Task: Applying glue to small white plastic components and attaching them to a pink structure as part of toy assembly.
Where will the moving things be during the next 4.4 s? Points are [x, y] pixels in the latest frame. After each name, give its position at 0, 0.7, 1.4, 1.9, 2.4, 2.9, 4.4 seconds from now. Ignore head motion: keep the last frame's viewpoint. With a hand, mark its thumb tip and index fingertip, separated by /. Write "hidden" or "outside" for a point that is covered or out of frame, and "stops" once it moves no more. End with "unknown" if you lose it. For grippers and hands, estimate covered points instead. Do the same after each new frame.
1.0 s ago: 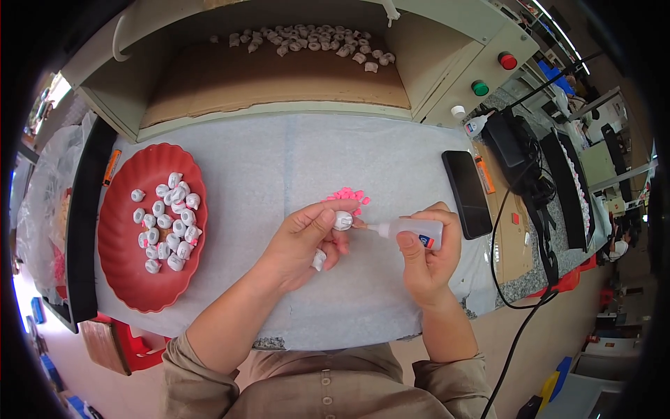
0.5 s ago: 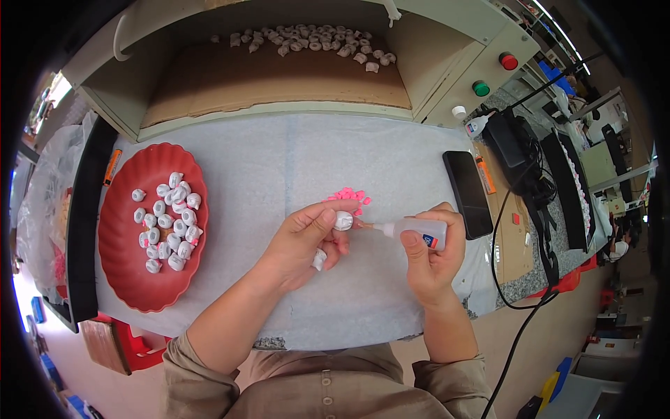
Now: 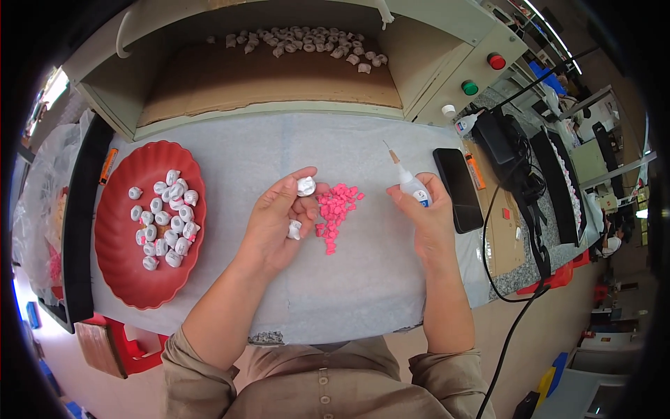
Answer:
small glue bottle with needle tip: [412, 188] [389, 196] [392, 196] [374, 229] [365, 233] [369, 227] [368, 215]
small white plastic component: [306, 186] [308, 183] [318, 192] [331, 201] [336, 204] [336, 208] [172, 178]
small white plastic component: [294, 229] [297, 224] [302, 233] [319, 248] hidden hidden [158, 187]
left hand: [293, 176]/[317, 173] [293, 172]/[315, 168] [305, 179]/[328, 176] [330, 203]/[342, 194] [334, 210]/[346, 196] [333, 215]/[349, 201] [171, 180]/[159, 169]
right hand: [393, 192]/[404, 180] [371, 192]/[371, 189] [374, 198]/[376, 192] [356, 201]/[352, 200] [350, 204]/[351, 206] [348, 209]/[351, 210] [376, 186]/[370, 182]

